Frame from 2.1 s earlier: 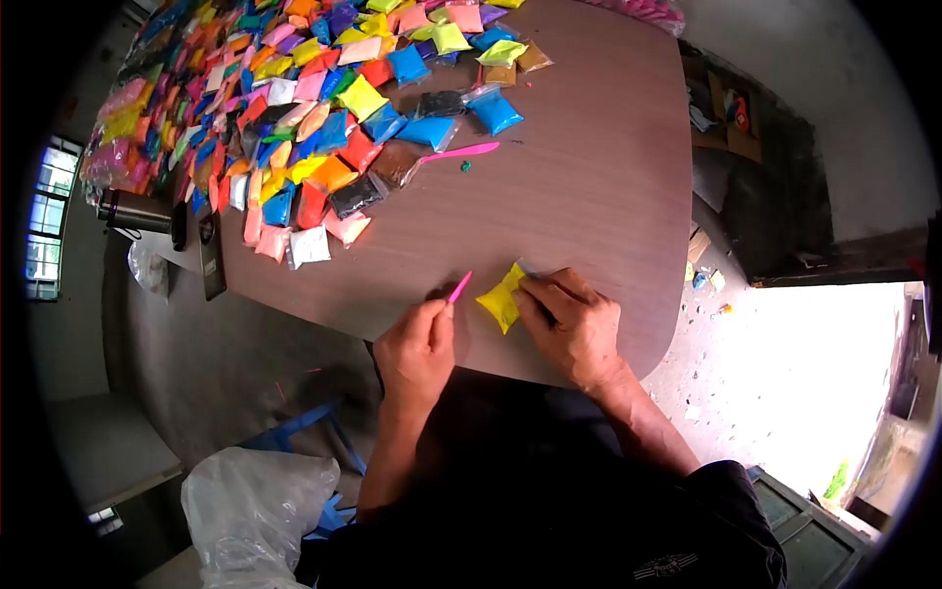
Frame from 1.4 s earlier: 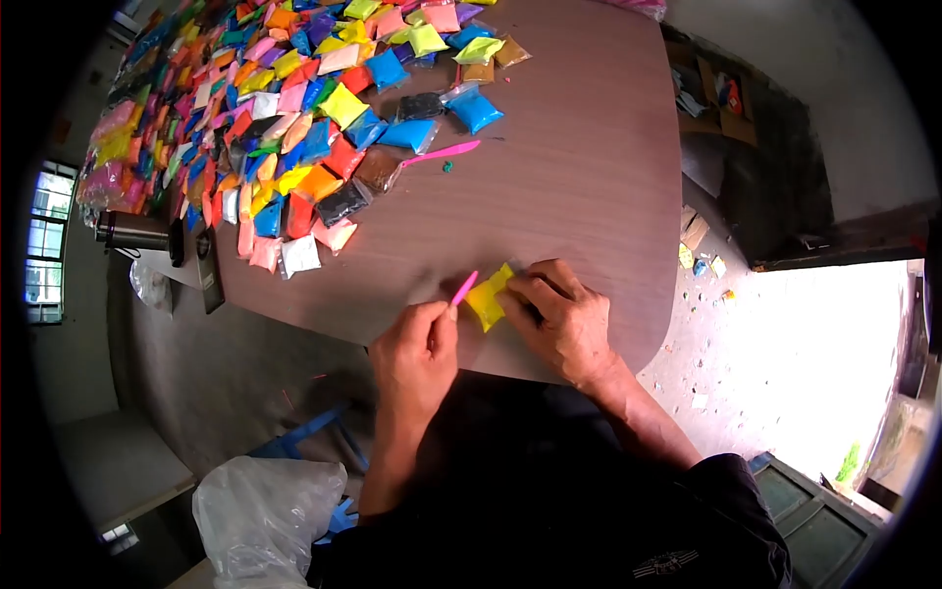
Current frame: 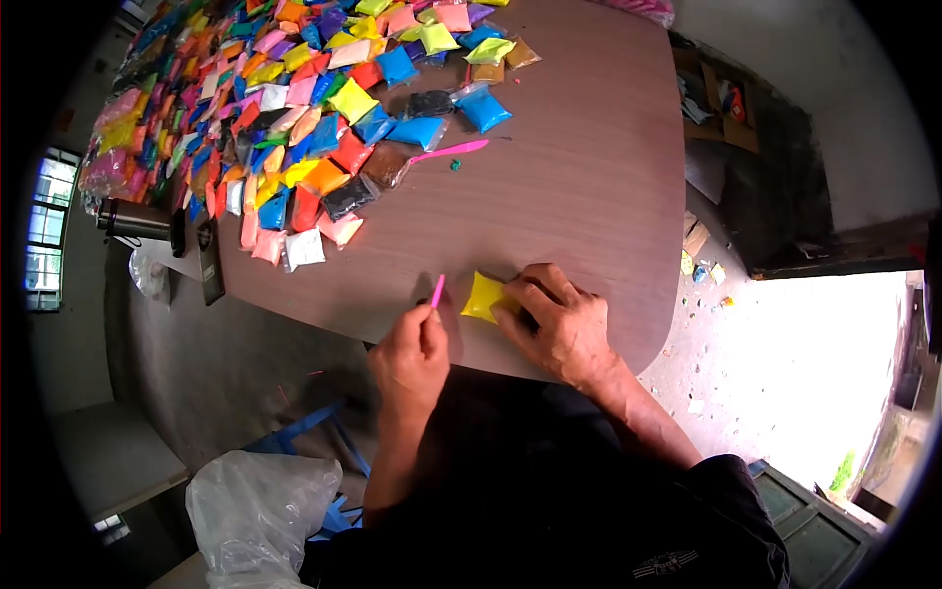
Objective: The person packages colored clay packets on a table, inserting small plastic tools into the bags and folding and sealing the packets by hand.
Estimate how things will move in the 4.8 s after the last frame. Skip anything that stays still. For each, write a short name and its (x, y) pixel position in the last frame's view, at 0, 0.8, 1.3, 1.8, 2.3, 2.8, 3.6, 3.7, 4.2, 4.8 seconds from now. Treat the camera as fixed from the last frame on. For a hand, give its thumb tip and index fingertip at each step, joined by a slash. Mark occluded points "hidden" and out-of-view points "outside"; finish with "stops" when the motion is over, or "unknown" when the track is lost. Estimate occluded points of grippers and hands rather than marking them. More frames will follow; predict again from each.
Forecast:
yellow clay packet: (484, 297) (484, 298) (485, 299) (485, 300) (486, 299) (490, 294) (499, 291) stops
pink plastic clay tool: (436, 297) (487, 316) (479, 312) (460, 303) (460, 304) (486, 298) (473, 295) (484, 298) (500, 257) (509, 264)
left hand: (432, 312)/(429, 309) (483, 332)/(480, 330) (471, 324)/(467, 322) (456, 320)/(449, 316) (449, 317)/(442, 309) (466, 307)/(466, 302) (460, 304)/(456, 299) (468, 309)/(466, 300) (480, 256)/(473, 263) (489, 262)/(488, 262)
right hand: (505, 312)/(513, 291) (511, 303)/(513, 295) (509, 304)/(515, 294) (508, 306)/(517, 296) (505, 323)/(506, 297) (526, 331)/(499, 303) (514, 334)/(505, 311) (517, 333)/(502, 310) (523, 330)/(512, 311) (527, 325)/(514, 313)

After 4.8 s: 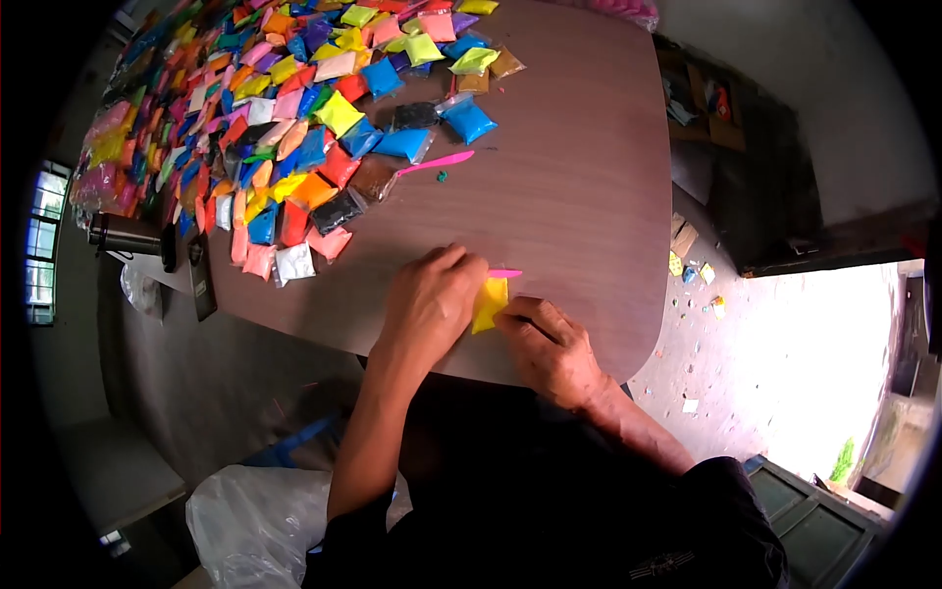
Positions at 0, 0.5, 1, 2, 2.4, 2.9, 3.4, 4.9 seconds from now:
yellow clay packet: (490, 302) (486, 302) (484, 302) (428, 239) (415, 219) (409, 215) hidden (420, 216)
pink plastic clay tool: (497, 274) (479, 295) (464, 296) (373, 275) (373, 274) (370, 276) (366, 279) (361, 289)
yellow clay packet: (289, 186) (289, 186) (289, 186) (289, 186) (289, 186) (289, 186) (289, 186) (407, 287)
left hand: (477, 273)/(476, 272) (459, 297)/(456, 292) (451, 303)/(447, 302) (366, 290)/(357, 289) (365, 290)/(356, 291) (363, 292)/(353, 294) (358, 294)/(346, 290) (390, 305)/(402, 297)
right hand: (517, 334)/(504, 322) (513, 332)/(502, 322) (510, 330)/(499, 321) (441, 266)/(431, 238) (434, 243)/(414, 216) (425, 235)/(406, 205) (290, 212)/(286, 196) (427, 328)/(411, 298)

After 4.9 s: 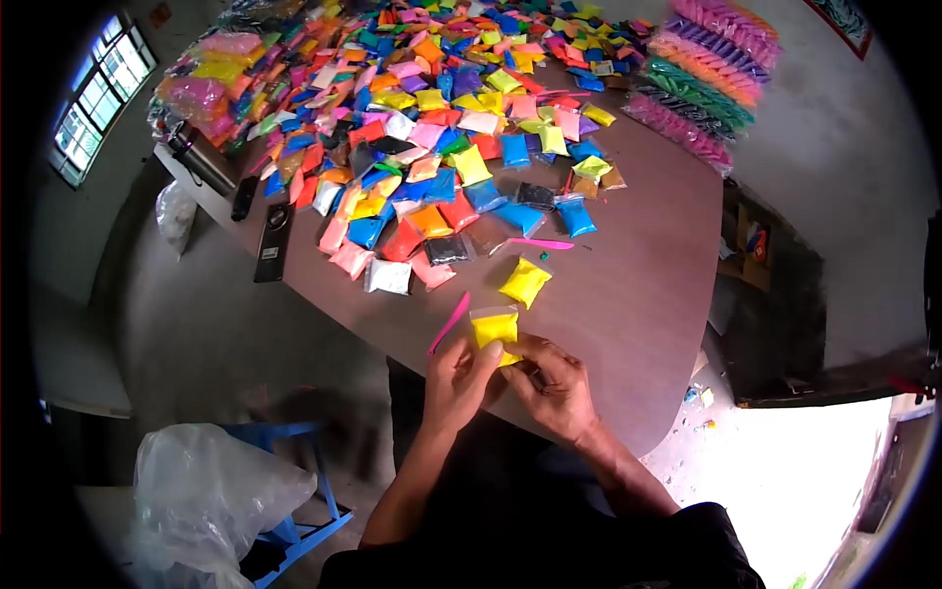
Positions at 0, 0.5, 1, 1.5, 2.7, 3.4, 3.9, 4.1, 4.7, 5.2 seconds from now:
yellow clay packet: (496, 334) (498, 352) (500, 367) (497, 363) (502, 351) (506, 359) (503, 366) (505, 367) (505, 373) (500, 365)
left hand: (493, 344)/(498, 341) (501, 363)/(497, 354) (491, 361)/(493, 356) (502, 371)/(501, 353) (513, 371)/(506, 359) (505, 366)/(503, 358) (496, 362)/(495, 356) (499, 360)/(499, 353) (496, 358)/(500, 353) (505, 367)/(508, 350)
right hand: (511, 372)/(510, 344) (510, 353)/(506, 337) stops

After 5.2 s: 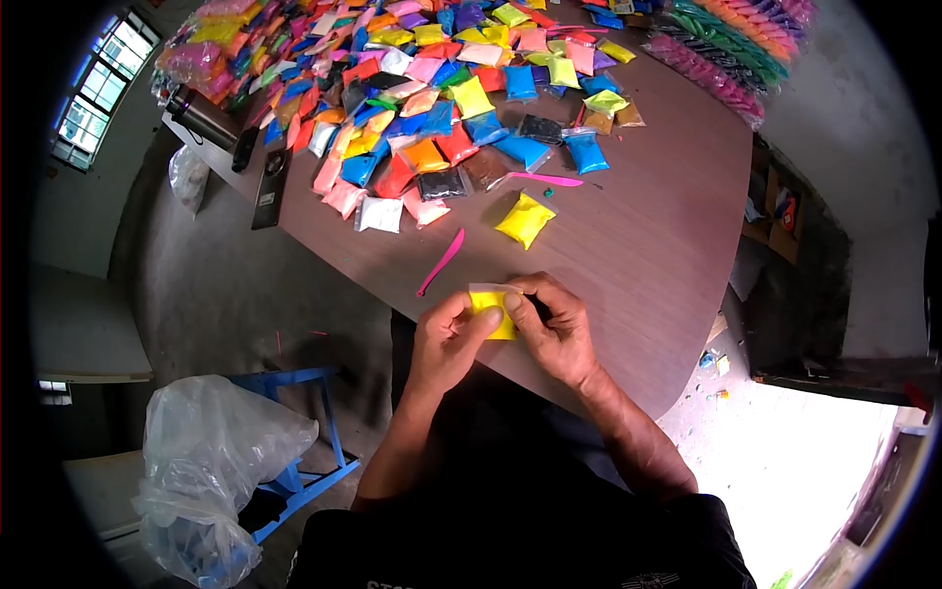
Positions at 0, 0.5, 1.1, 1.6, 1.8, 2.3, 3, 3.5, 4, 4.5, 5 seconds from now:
yellow clay packet: (493, 311) (498, 303) (498, 299) (506, 294) (506, 299) (509, 302) (505, 305) (502, 299) (503, 295) (501, 310) (497, 320)
left hand: (494, 313)/(500, 294) (501, 317)/(494, 317) (497, 315)/(480, 322) (495, 307)/(491, 300) (500, 316)/(488, 309) (498, 317)/(491, 295) (504, 318)/(498, 297) (499, 308)/(494, 296) (502, 306)/(494, 293) (493, 301)/(491, 298) (483, 302)/(484, 305)
right hand: (507, 301)/(505, 291) (509, 300)/(507, 288) (508, 298)/(506, 282) (517, 293)/(514, 280) (522, 290)/(515, 283) (529, 290)/(537, 295) (524, 302)/(516, 295) (522, 300)/(516, 295) (523, 296)/(517, 297) (517, 296)/(513, 301) (521, 304)/(519, 310)

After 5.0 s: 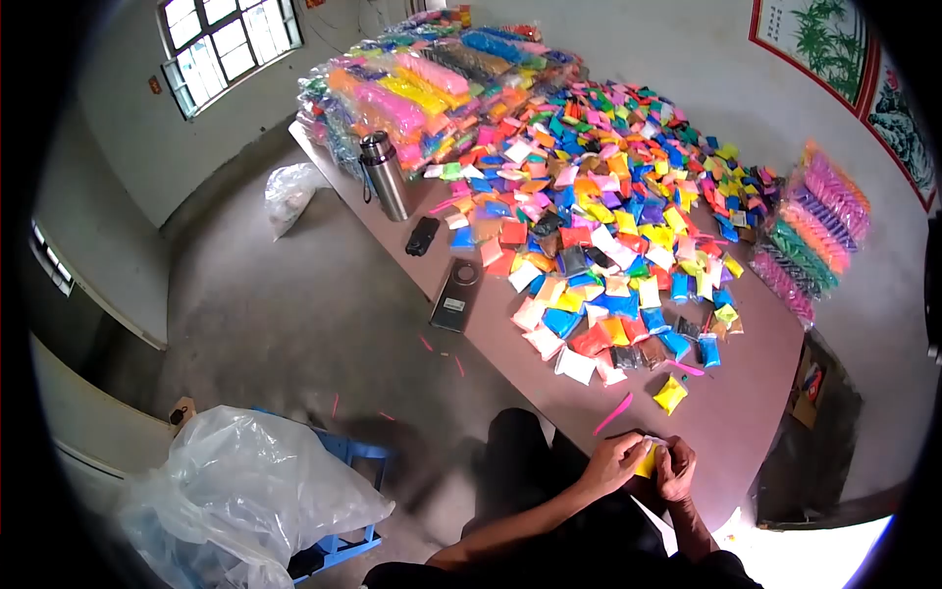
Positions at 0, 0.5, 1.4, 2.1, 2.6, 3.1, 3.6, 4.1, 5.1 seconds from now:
yellow clay packet: (646, 458) (651, 449) (634, 426) (635, 426) (634, 419) (637, 418) (635, 427) (633, 433) (634, 437)
left hand: (649, 445)/(643, 447) (649, 449)/(645, 444) (638, 440)/(632, 433) (646, 437)/(639, 424) (646, 440)/(639, 423) (636, 433)/(634, 432) stops
right hand: (661, 449)/(657, 453) (664, 443)/(657, 440) (649, 416)/(642, 418) (653, 412)/(639, 406) (653, 402)/(640, 396) (656, 401)/(642, 399) (649, 411)/(640, 412) (645, 413)/(637, 416) (643, 424)/(640, 422)

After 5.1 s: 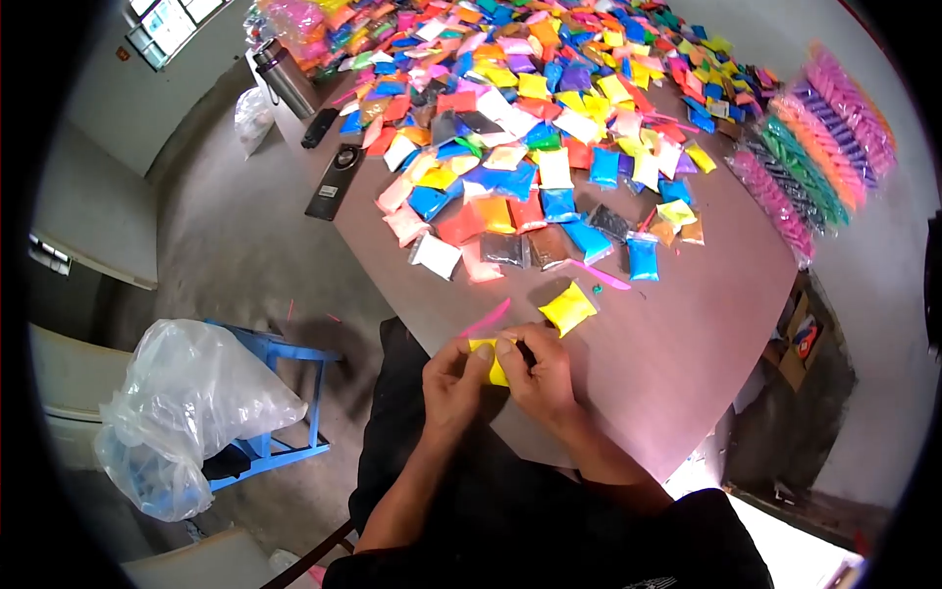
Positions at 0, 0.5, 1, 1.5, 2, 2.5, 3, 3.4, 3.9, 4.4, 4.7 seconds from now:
yellow clay packet: (490, 361) (496, 359) (486, 346) (493, 338) (494, 335) (494, 341) (493, 350) stops
right hand: (503, 344)/(502, 341) (502, 344)/(503, 339) (504, 340)/(505, 329) (507, 335)/(511, 321) (508, 336)/(512, 322) (503, 338)/(503, 323) (502, 342)/(501, 334) stops

